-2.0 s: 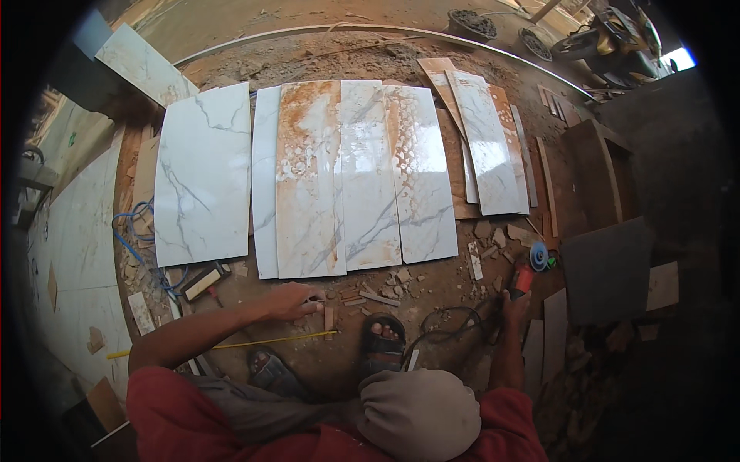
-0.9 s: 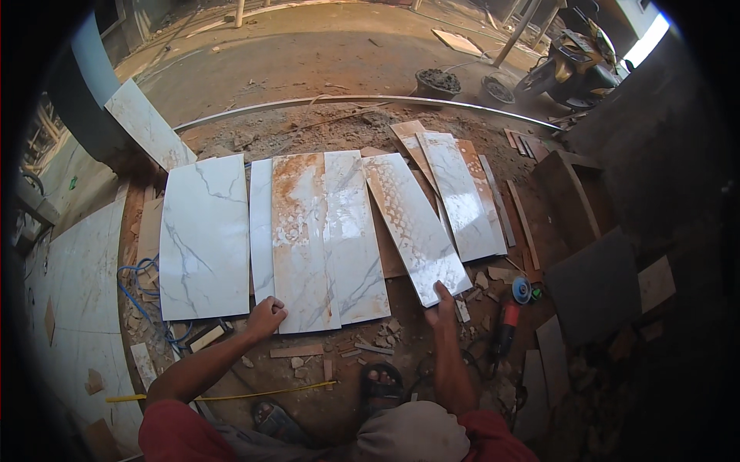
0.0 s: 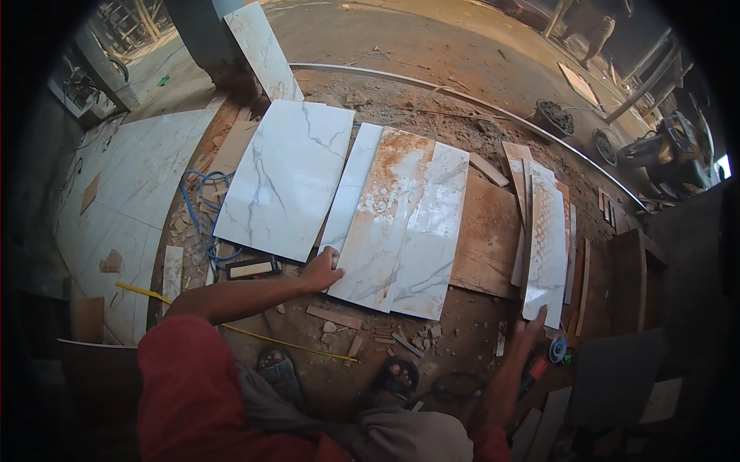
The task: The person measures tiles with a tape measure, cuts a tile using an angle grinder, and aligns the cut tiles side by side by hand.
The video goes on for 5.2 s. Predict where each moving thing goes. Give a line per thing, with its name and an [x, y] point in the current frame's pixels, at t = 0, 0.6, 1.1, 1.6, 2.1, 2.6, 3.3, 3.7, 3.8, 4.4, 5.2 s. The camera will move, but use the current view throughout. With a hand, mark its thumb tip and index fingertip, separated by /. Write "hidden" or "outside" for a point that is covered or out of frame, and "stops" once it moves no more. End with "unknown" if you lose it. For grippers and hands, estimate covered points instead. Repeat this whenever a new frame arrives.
marble tile strip with rusty stain: [383, 218] [383, 219] [380, 222] [457, 238] [539, 249] stops
wide white marble tile with stained edge: [407, 224] [407, 224] [407, 224] [407, 224] [407, 224] [396, 219] [384, 241] [388, 232] [417, 200] [446, 91] [465, 229]
left hand: [342, 273]/[334, 257] [346, 272]/[338, 254] [341, 273]/[338, 267] [402, 314]/[405, 294] [330, 302]/[327, 300] [321, 279]/[306, 270] [313, 289]/[305, 282] [270, 233]/[285, 220] [257, 162]/[292, 169] outside/[335, 24] [221, 193]/[246, 175]
right hand: [544, 305]/[541, 299] [398, 318]/[406, 311] [383, 302]/[392, 303] [471, 289]/[461, 301] [556, 282]/[548, 296] [546, 294]/[553, 292] [429, 320]/[440, 314] [503, 310]/[503, 282] [536, 269]/[531, 241] [533, 145]/[541, 132] [499, 255]/[478, 229]

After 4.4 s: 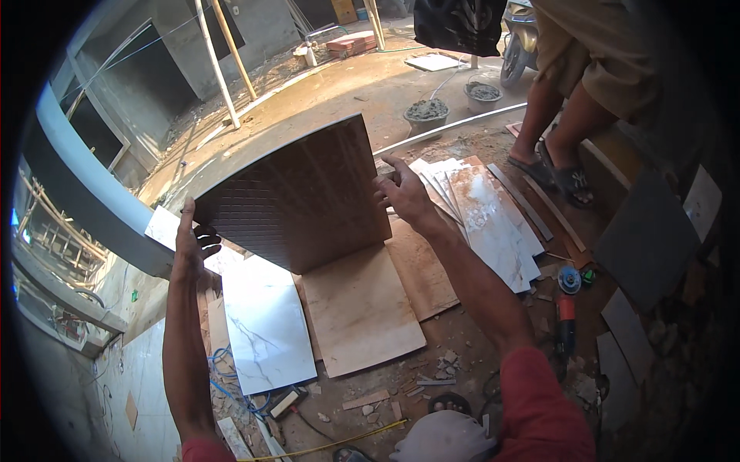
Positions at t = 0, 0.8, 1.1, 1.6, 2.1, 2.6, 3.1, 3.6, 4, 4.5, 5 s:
wide white marble tile with stained edge: [303, 199] [366, 287] [345, 316] [372, 332] [338, 327] [267, 327] [257, 333] stops
left hand: [189, 198]/[207, 217] [214, 362]/[225, 343] [238, 386]/[257, 369] [331, 378]/[343, 383] [302, 387]/[315, 394] [236, 362]/[245, 369] [225, 365]/[227, 364] outside outside outside unknown
right hand: [379, 181]/[385, 161] [418, 277]/[395, 271] [445, 311]/[422, 306] [464, 320]/[444, 330] [417, 325]/[414, 328] [312, 322]/[320, 324] [281, 321]/[287, 317] [271, 401]/[268, 394] [279, 389]/[277, 381] [284, 416]/[281, 410] outside

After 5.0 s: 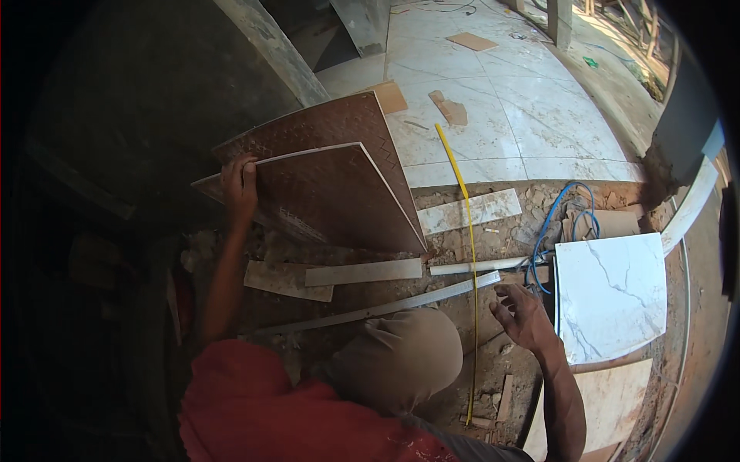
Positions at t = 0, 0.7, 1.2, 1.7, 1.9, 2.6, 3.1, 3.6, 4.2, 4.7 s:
large marble tile with yellow-green marks: [320, 199] [315, 229] [345, 233] [385, 180] [411, 177] [459, 190] [467, 176] [467, 200] [468, 226] [480, 305]
left hand: [257, 166]/[256, 161] [208, 210]/[224, 201] [198, 226]/[212, 213] [233, 187]/[247, 164] [275, 174]/[277, 158] [383, 198]/[362, 163] [317, 201]/[306, 180] [263, 210]/[272, 210] [283, 235]/[327, 237] [295, 297]/[327, 288]
right hand: [491, 306]/[497, 288] [366, 204]/[371, 196] [512, 209]/[503, 202] [573, 207]/[567, 203] [572, 220]/[586, 218] [559, 225]/[593, 211] [572, 215]/[601, 219] [575, 221]/[600, 216] [629, 218]/[589, 224] [612, 279]/[603, 281]

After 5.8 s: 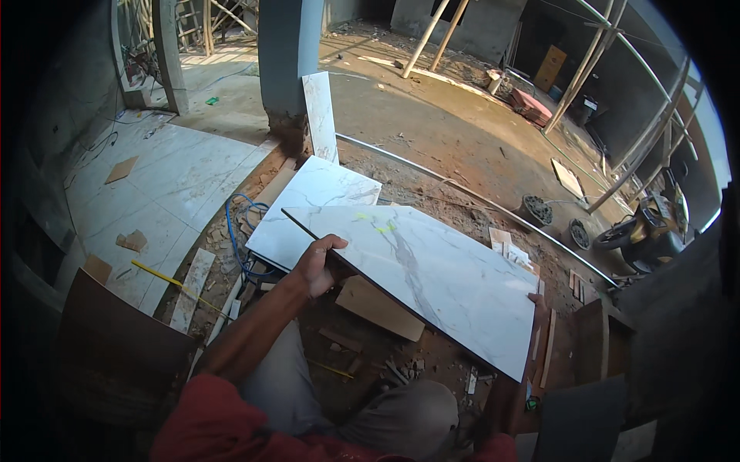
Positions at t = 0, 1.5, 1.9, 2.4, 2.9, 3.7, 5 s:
wide white marble tile with stained edge: [312, 202] [312, 202] [312, 202] [312, 202] [312, 202] [312, 202] [307, 220]
large marble tile with yellow-green marks: [434, 271] [396, 283] [403, 277] [400, 279] [401, 278] [406, 271] [399, 263]
left hand: [337, 242]/[354, 239] [356, 229]/[354, 229] [360, 225]/[356, 223] [323, 269]/[317, 271] [319, 309]/[314, 312] [319, 306]/[312, 304] [336, 258]/[337, 248]
right hand: [527, 293]/[516, 277] [411, 360]/[416, 353] [415, 351]/[413, 348] [414, 350]/[411, 352] [415, 350]/[415, 354] [421, 346]/[420, 349] [408, 404]/[415, 395]

